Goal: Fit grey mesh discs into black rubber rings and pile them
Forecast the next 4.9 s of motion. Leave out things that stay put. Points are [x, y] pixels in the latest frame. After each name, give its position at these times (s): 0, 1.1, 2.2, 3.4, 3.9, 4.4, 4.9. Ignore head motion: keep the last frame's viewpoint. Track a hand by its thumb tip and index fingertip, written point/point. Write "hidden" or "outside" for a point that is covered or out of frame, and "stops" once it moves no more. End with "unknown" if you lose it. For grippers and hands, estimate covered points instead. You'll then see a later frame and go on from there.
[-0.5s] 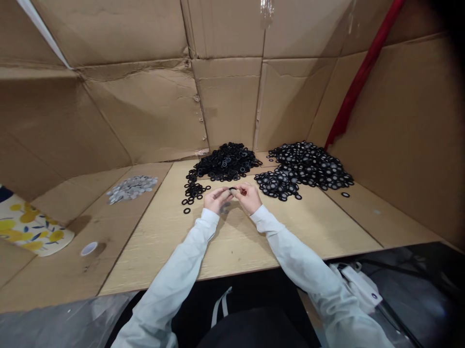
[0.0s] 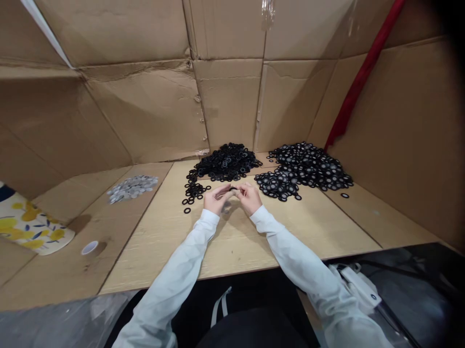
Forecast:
black rubber ring with grey mesh: [233, 189] [234, 190] [277, 174] hidden hidden hidden hidden
left hand: [233, 194]/[230, 186] [229, 190]/[236, 191] [196, 192]/[189, 188] [185, 196]/[186, 198] [227, 195]/[226, 194] [229, 197]/[229, 195] [230, 199]/[230, 195]
right hand: [234, 191]/[232, 190] [234, 190]/[231, 190] [274, 177]/[275, 177] [229, 201]/[228, 199] stops

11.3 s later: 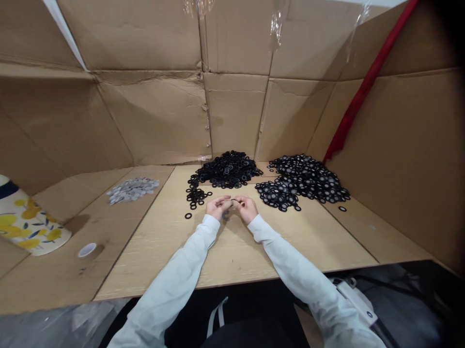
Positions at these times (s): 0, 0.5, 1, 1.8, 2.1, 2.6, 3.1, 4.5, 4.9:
left hand: [233, 203]/[230, 198] [232, 204]/[224, 200] [231, 201]/[230, 197] [233, 201]/[231, 198] [235, 202]/[234, 198] [236, 203]/[233, 200] [232, 200]/[229, 198] [227, 197]/[229, 197] [225, 196]/[229, 198]
right hand: [233, 202]/[232, 205] [236, 204]/[234, 204] [231, 202]/[230, 200] [235, 200]/[234, 202] [235, 200]/[235, 204] [237, 202]/[234, 204] [233, 201]/[231, 200] [239, 197]/[238, 200] [241, 196]/[240, 199]

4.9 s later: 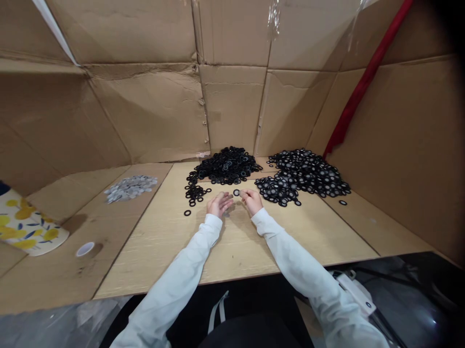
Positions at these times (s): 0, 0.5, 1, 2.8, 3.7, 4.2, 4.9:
black rubber ring: [237, 192] [236, 193] [238, 189] hidden hidden [239, 204] [239, 204]
grey mesh disc: [237, 192] [236, 193] [238, 189] hidden hidden hidden [240, 204]
left hand: [223, 193]/[228, 194] [221, 192]/[229, 193] [220, 190]/[228, 190] [223, 189]/[228, 181] [230, 196]/[233, 185] [225, 190]/[234, 182] [219, 188]/[230, 183]

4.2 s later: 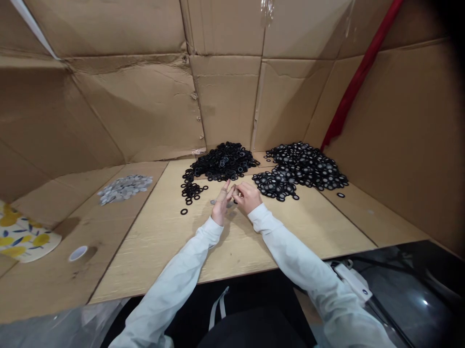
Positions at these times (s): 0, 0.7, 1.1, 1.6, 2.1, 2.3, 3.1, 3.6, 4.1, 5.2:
left hand: [220, 188]/[230, 179] [214, 186]/[226, 181] [223, 194]/[226, 182] [213, 186]/[221, 178] [225, 195]/[226, 187] [225, 194]/[226, 186] [223, 197]/[224, 187] [219, 195]/[221, 185] [217, 196]/[219, 187] [223, 194]/[219, 187]
right hand: [235, 190]/[236, 195] [233, 193]/[230, 188] [231, 197]/[230, 192] [230, 199]/[227, 188] [230, 199]/[224, 197] [230, 198]/[224, 197] [225, 205]/[222, 191] [234, 203]/[229, 193] [236, 203]/[230, 201] [237, 194]/[231, 186]

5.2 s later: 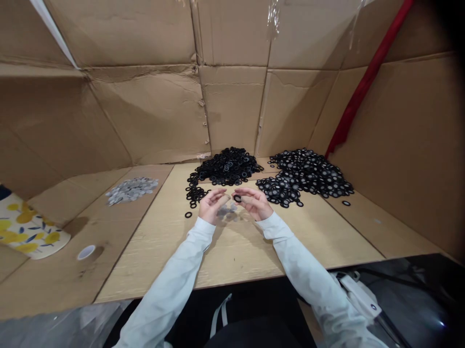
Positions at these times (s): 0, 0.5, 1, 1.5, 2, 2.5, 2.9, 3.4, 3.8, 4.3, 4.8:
left hand: [228, 198]/[225, 191] [229, 200]/[228, 198] [229, 198]/[232, 200] [229, 200]/[237, 203] [232, 204]/[232, 202] [202, 199]/[200, 192] [204, 199]/[204, 197] [208, 197]/[208, 197] [214, 203]/[214, 201] stops
right hand: [242, 198]/[237, 191] [234, 202]/[233, 198] [233, 202]/[232, 202] [234, 202]/[231, 203] [236, 204]/[232, 202] [275, 187]/[274, 184] [254, 191]/[252, 190] [236, 205]/[230, 203] [245, 203]/[233, 198] [250, 202]/[248, 206] [250, 203]/[248, 206]

